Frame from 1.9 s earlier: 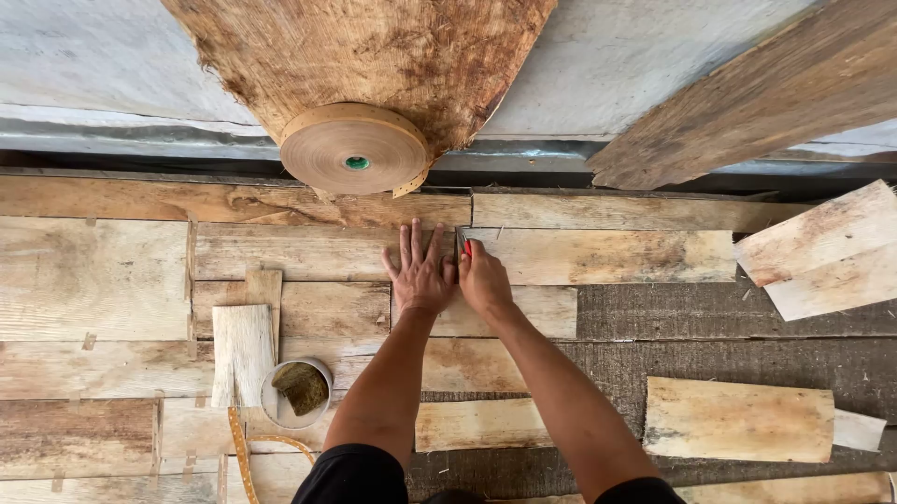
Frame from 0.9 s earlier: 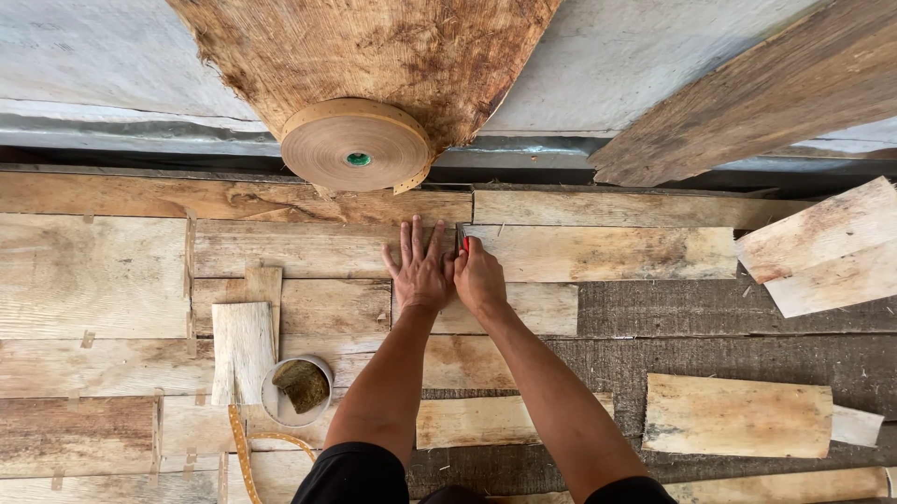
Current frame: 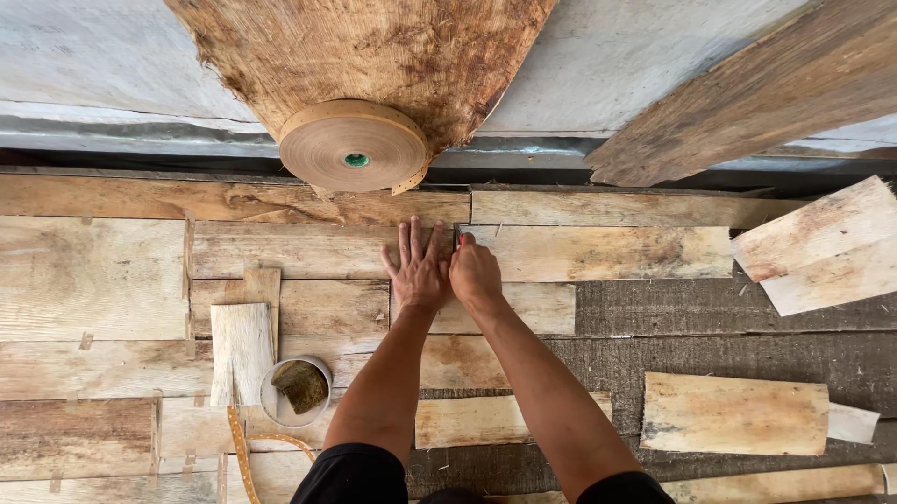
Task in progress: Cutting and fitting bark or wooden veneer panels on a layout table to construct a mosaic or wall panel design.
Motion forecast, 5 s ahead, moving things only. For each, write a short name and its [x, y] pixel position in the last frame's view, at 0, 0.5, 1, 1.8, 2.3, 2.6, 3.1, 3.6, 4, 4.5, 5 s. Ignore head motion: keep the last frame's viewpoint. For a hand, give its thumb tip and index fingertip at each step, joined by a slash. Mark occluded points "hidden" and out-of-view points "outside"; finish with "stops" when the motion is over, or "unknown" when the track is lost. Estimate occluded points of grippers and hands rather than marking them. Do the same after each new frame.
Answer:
red utility knife: [464, 241] [473, 238] [464, 220] [472, 226] [485, 223] [477, 233] [481, 232] [488, 237] [478, 269] [480, 278] [480, 278]
right hand: [457, 248]/[465, 245] [474, 244]/[480, 244] [455, 222]/[465, 222] [458, 228]/[473, 226] [482, 228]/[484, 224] [481, 243]/[480, 225] [484, 243]/[481, 222] [491, 241]/[487, 223] [472, 276]/[483, 266] [491, 223]/[498, 211] [465, 218]/[470, 215]

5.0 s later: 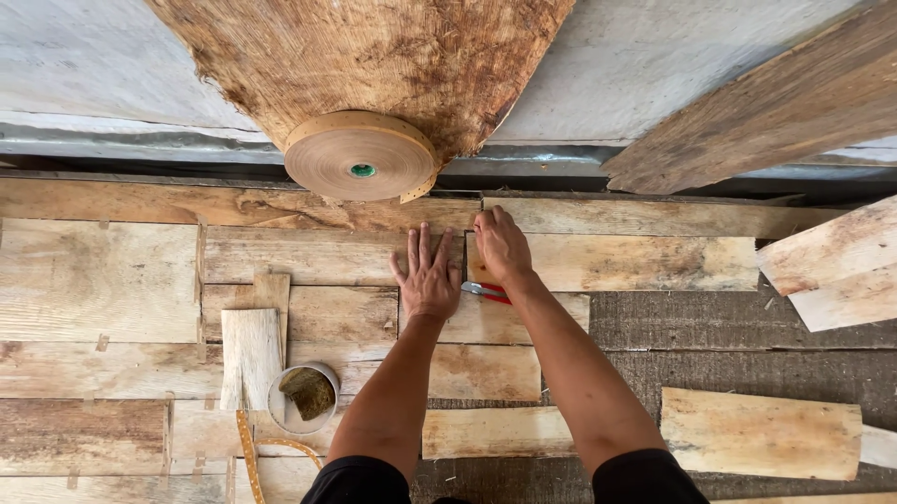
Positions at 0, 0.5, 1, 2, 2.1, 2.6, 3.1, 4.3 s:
red utility knife: [488, 291] [488, 291] [490, 291] [512, 235] [518, 240] [513, 282] [504, 288] [506, 287]
right hand: [476, 230]/[482, 227] [494, 191]/[498, 180] [483, 304]/[494, 276] [518, 238]/[517, 225] [517, 241]/[523, 227] [508, 294]/[520, 264] [501, 297]/[508, 272] [500, 294]/[507, 271]

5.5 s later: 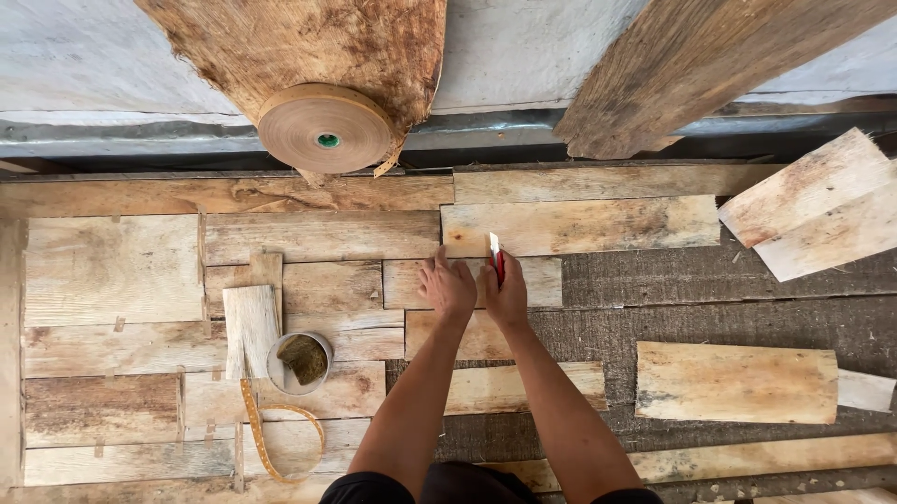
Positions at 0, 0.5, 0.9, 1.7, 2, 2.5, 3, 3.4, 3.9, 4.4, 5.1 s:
red utility knife: [498, 260] [496, 254] [492, 255] [528, 299] [510, 326] [495, 335] [476, 327] [460, 326] [456, 326] [447, 311] [442, 306]
long pale veneer strip with a knot: [580, 227] [595, 222] [596, 222] [570, 276] [569, 299] [573, 304] [569, 305] stops
left hand: [461, 262]/[441, 248] [466, 254]/[459, 249] [459, 255]/[452, 242] [437, 288]/[434, 278] [431, 317]/[434, 303] [444, 331]/[441, 296] [439, 327]/[437, 283] stops
right hand: [488, 265]/[498, 249] [489, 262]/[499, 242] [487, 262]/[500, 239] [513, 303]/[523, 291] [499, 332]/[506, 319] [491, 345]/[496, 324] [465, 345]/[482, 312] [453, 342]/[473, 307] [451, 342]/[469, 307] [440, 326]/[458, 292] [436, 322]/[454, 289]

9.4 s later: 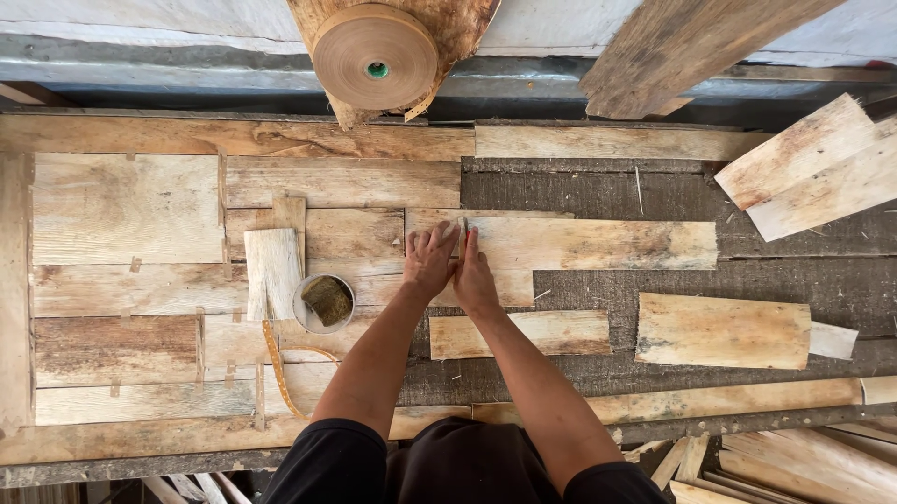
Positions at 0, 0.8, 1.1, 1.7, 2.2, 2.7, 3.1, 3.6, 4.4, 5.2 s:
red utility knife: [467, 241] [464, 241] [465, 242] [464, 246] [464, 254] [465, 264] [467, 269] [468, 273] [481, 264] [468, 237]
right hand: [456, 263]/[479, 228] [454, 263]/[473, 229] [454, 264]/[475, 231] [453, 266]/[473, 236] [458, 279]/[473, 243] [458, 291]/[475, 254] [461, 297]/[477, 263] [460, 307]/[478, 270] [474, 285]/[494, 251] [461, 256]/[481, 224]

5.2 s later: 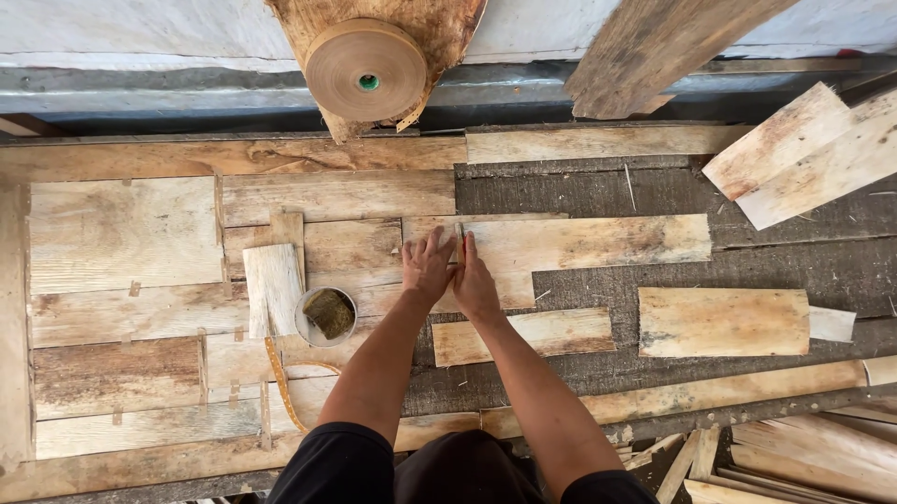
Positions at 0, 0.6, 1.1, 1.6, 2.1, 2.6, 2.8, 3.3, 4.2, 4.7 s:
red utility knife: [462, 245] [463, 245] [462, 245] [459, 240] [459, 241] [459, 248] [460, 250] [461, 261] [464, 280] [475, 265]
right hand: [457, 264]/[474, 231] [455, 267]/[473, 233] [455, 267]/[470, 232] [454, 262]/[470, 226] [456, 264]/[468, 229] [456, 269]/[469, 237] [457, 271]/[470, 240] [457, 285]/[469, 249] [461, 306]/[476, 270] [474, 283]/[485, 250]

